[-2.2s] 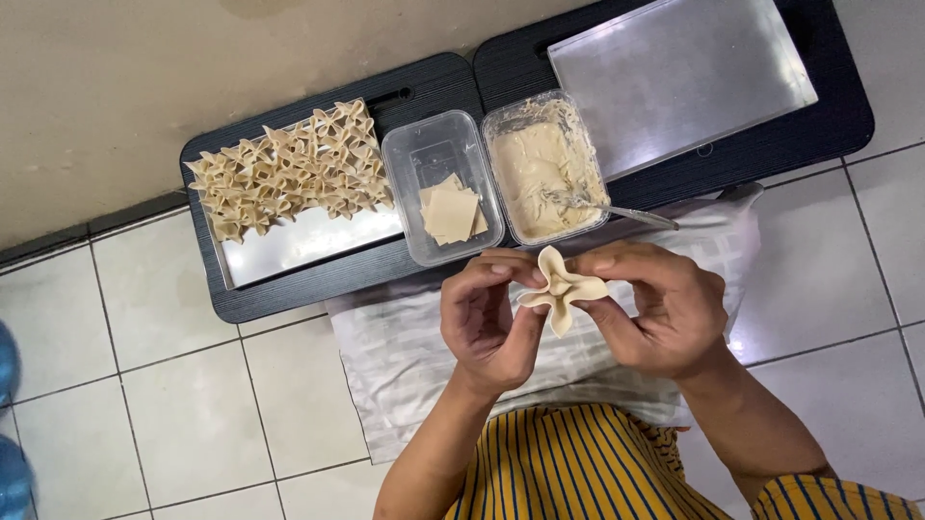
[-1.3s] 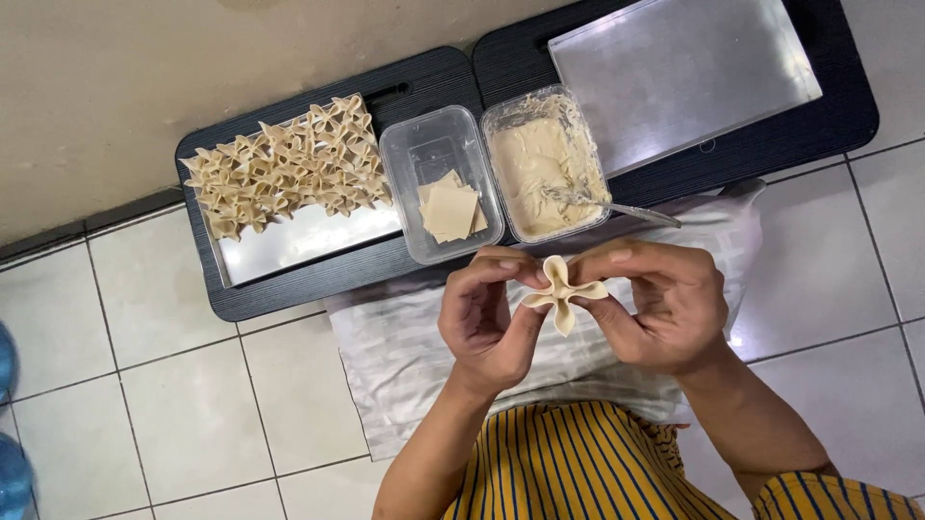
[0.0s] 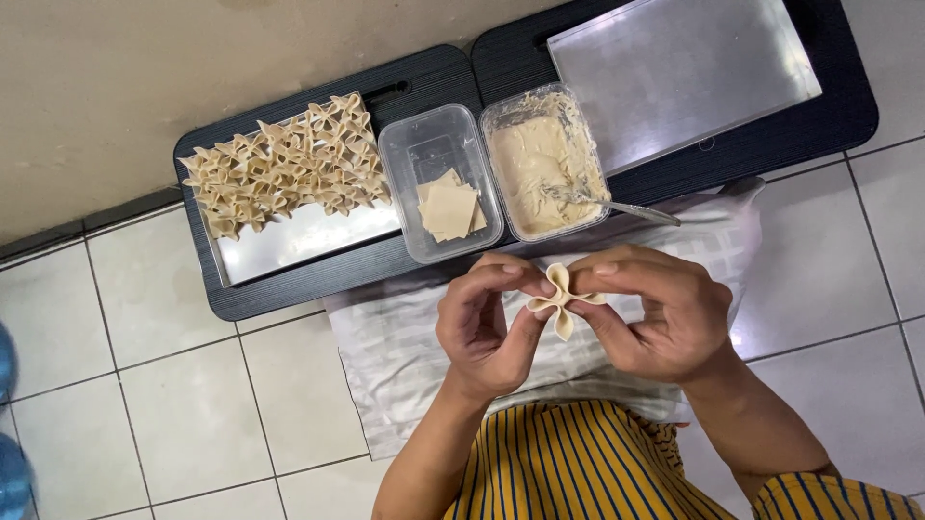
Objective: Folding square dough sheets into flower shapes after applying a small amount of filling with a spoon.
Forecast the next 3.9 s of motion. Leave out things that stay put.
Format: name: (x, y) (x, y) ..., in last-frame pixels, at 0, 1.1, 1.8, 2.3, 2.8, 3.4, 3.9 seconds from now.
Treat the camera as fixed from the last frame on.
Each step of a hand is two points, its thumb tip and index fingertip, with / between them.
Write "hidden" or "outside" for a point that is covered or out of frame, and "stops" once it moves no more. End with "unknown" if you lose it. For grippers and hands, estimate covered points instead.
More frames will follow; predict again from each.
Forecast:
flower-shaped folded dough: (561, 299) (556, 295) (552, 295) (539, 293) (481, 297) (374, 285) (258, 225)
left hand: (553, 302)/(522, 276) (547, 296)/(518, 271) (543, 293)/(517, 268) (529, 292)/(508, 265) (472, 298)/(469, 283) (337, 292)/(339, 275) (233, 275)/(235, 260)
right hand: (577, 291)/(606, 266) (577, 288)/(603, 267) (570, 286)/(596, 266) (556, 284)/(580, 262) (500, 282)/(487, 255) (384, 270)/(378, 263) (264, 222)/(268, 221)

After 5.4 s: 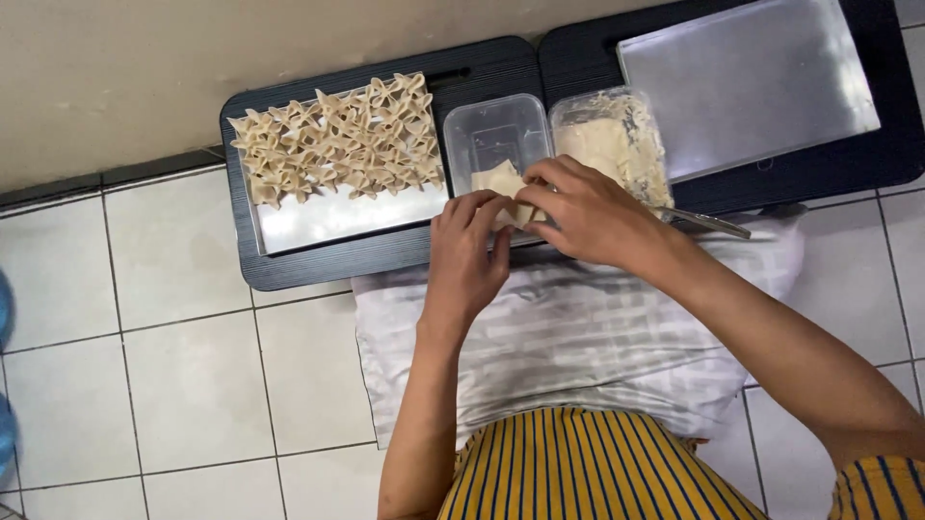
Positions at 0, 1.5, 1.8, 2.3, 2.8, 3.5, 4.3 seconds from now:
square dough sheet: (516, 211) (537, 208) (532, 201) (540, 208) (543, 208) (550, 208) (549, 212)
metal spoon: (682, 215) (682, 215) (673, 225) (662, 200) (661, 196) (680, 192) (718, 183)
left hand: (510, 231)/(514, 204) (558, 207)/(580, 223) (562, 201)/(577, 198) (572, 199)/(586, 194) (568, 202)/(586, 202) (577, 202)/(594, 201) (575, 212)/(585, 213)
right hand: (528, 226)/(522, 202) (694, 242)/(698, 203) (716, 252)/(706, 225) (713, 189)/(691, 188) (713, 177)/(692, 182) (750, 175)/(725, 179) (802, 173)/(783, 176)

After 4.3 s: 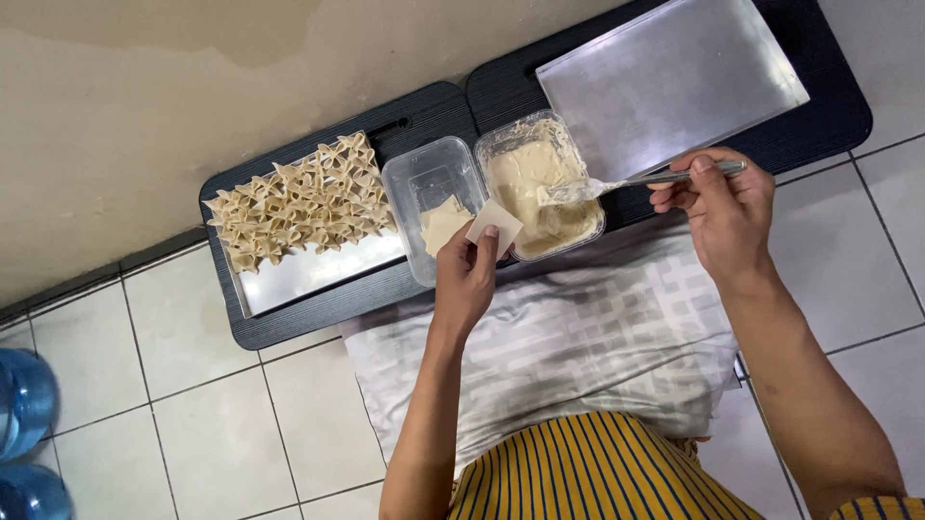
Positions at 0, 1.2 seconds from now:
right hand: (697, 165)/(680, 170) (711, 168)/(708, 163)

